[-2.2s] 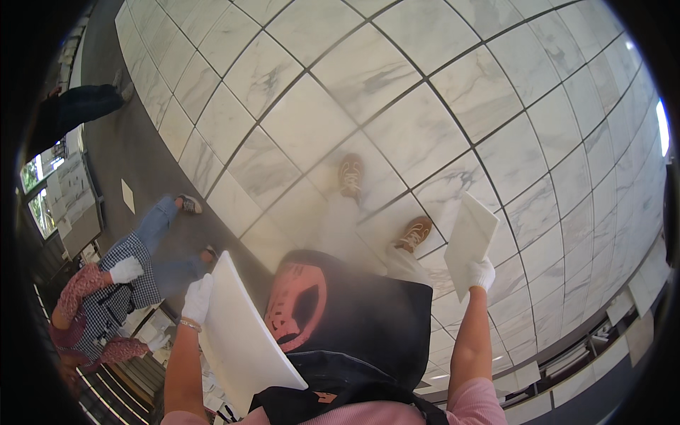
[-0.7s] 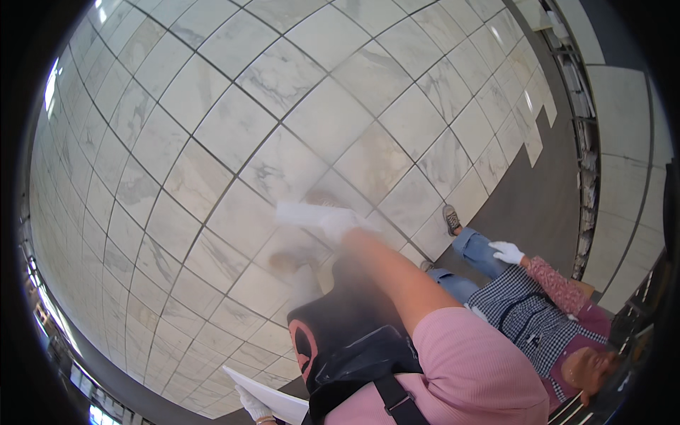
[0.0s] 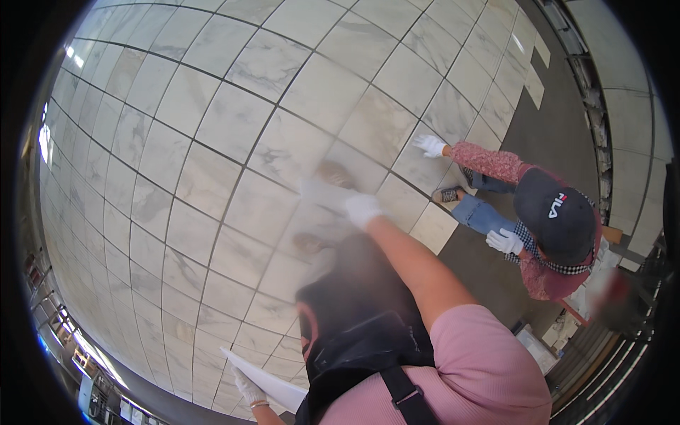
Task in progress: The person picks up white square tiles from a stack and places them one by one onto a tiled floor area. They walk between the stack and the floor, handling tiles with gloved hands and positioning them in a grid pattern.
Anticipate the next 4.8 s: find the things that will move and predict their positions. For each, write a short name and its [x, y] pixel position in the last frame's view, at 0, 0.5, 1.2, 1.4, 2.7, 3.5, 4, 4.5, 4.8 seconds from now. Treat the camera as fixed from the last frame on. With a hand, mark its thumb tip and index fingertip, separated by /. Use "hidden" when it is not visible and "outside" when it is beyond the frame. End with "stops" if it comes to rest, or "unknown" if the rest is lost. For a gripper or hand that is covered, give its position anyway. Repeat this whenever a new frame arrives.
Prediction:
white square marble tile: [329, 197] [366, 175] [390, 203] [408, 207] [440, 160] [427, 161] stops
white square marble tile: [266, 380] [285, 380] [264, 377] [266, 367] [321, 353] [293, 358] [287, 358] stops
left hand: [229, 368]/[241, 362] [237, 359]/[251, 353] [224, 352]/[235, 346] [228, 345]/[239, 341] [293, 337]/[296, 352] [275, 351]/[272, 352] [269, 354]/[265, 350] [274, 353]/[265, 350] [275, 352]/[264, 349]
right hand: [351, 209]/[350, 208] [387, 192]/[392, 187] [403, 209]/[407, 208] [417, 213]/[420, 212] [444, 173]/[441, 174] [437, 176]/[437, 176] [429, 177]/[434, 180] [432, 174]/[437, 181] [439, 186]/[445, 187]

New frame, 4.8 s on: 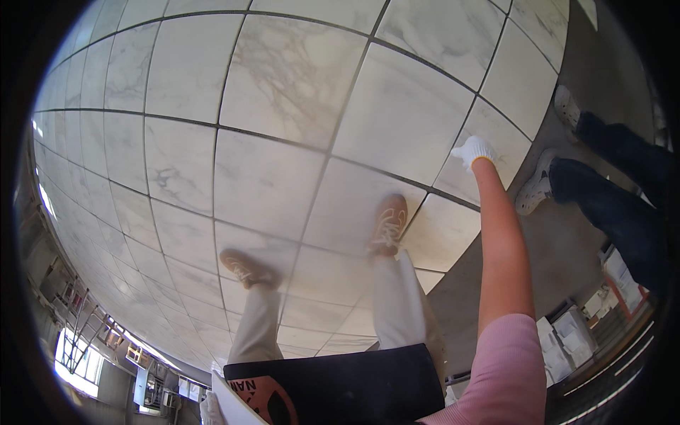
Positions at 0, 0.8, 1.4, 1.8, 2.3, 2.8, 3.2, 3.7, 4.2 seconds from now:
white square marble tile: [231, 404] outside outside outside outside hidden hidden hidden hidden
left hand: [213, 396]/[209, 389] [154, 374]/[170, 373] [117, 373]/[119, 355] [107, 382]/[112, 370] [78, 372]/[87, 366] [72, 367]/[73, 353] unknown
right hand: [450, 158]/[463, 157] outside outside outside outside unknown

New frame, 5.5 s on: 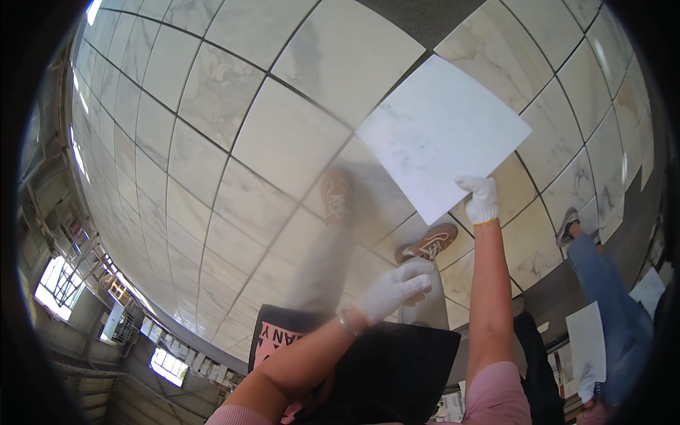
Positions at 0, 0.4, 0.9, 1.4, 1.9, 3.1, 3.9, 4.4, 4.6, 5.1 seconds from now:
white square marble tile: [443, 133] [442, 128] [436, 123] [432, 122] [434, 124] [444, 125] [444, 125] hidden hidden hidden
left hand: [426, 278]/[430, 270] [433, 277]/[436, 271] [441, 279]/[441, 274] [443, 283]/[441, 278] [443, 282]/[441, 276] [220, 296]/[229, 271] outside/[358, 394] [627, 284]/[621, 246] [648, 264]/[643, 234] [603, 355]/[607, 337]
right hand: [461, 183]/[457, 180] [460, 177]/[454, 176] [459, 166]/[461, 163] [445, 163]/[450, 169] [449, 162]/[453, 167] [418, 371]/[415, 373] [431, 381]/[430, 376] [406, 396]/[400, 393] [395, 395]/[388, 390] [412, 378]/[408, 371]

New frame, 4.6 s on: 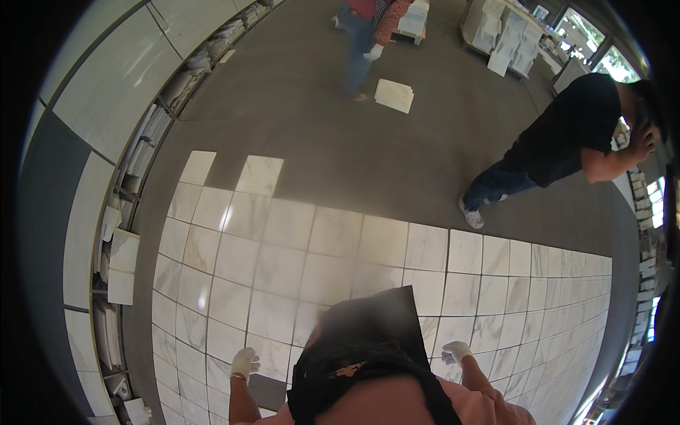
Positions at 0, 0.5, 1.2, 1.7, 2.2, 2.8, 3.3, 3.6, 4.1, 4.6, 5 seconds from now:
left hand: [251, 352]/[250, 349] [286, 265]/[282, 263] [286, 209]/[283, 216] [345, 66]/[342, 67] [300, 80]/[299, 84] [304, 32]/[302, 36] [318, 25]/[317, 28] [300, 31]/[300, 33] [320, 6]/[319, 8] outside/[332, 3] [327, 4]/[325, 7]
right hand: [443, 347]/[442, 351] [431, 335]/[430, 337] [426, 178]/[426, 178] [420, 184]/[419, 189] [423, 92]/[423, 94] [393, 88]/[395, 91] [387, 46]/[388, 47] [387, 24]/[388, 26] [377, 38]/[377, 40] [380, 20]/[380, 21] [380, 15]/[381, 18]

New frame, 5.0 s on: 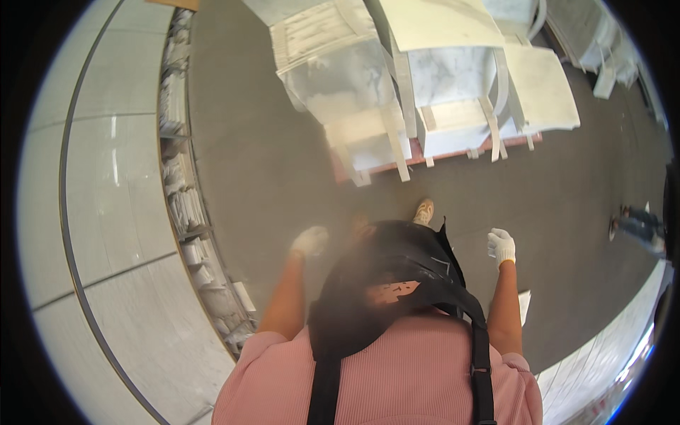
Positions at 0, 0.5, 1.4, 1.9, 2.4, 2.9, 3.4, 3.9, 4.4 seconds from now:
white marble tiles with faint grey veins: [374, 152] [374, 152] [372, 149] [385, 172] [414, 230] [467, 251] [456, 240] [428, 205] [364, 195]
left hand: [326, 236]/[323, 230] [322, 172]/[321, 169] [335, 149]/[336, 149] [347, 182]/[346, 180] [371, 227]/[374, 230] [455, 204]/[460, 202] [461, 188]/[464, 187] [439, 146]/[440, 145] [381, 124]/[383, 127]
right hand: [490, 236]/[491, 231] [432, 202]/[433, 200] [408, 129]/[411, 134] [413, 160]/[413, 155] [445, 229]/[449, 223] [502, 291]/[500, 282] [485, 294]/[481, 280] [459, 272]/[452, 255] [361, 264]/[366, 242]

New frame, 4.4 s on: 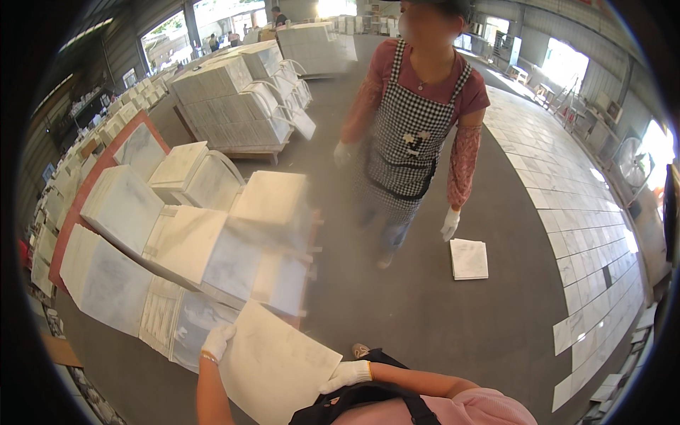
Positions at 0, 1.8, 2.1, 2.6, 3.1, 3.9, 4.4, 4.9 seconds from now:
white marble tiles with faint grey veins: [276, 367] [257, 396] [267, 414] outside [248, 424] [249, 416] outside outside
left hand: [234, 328]/[239, 330] [217, 352]/[216, 353] [214, 380]/[220, 384] [202, 400]/[211, 407] [189, 398]/[198, 404] [191, 385]/[199, 392] [196, 411]/[205, 418] outside
right hand: [321, 389]/[310, 380] [293, 378]/[296, 377] [300, 387]/[300, 383] [291, 389]/[297, 388] [379, 350]/[385, 350] [415, 359]/[414, 356] [400, 351]/[404, 347] [360, 351]/[363, 349]

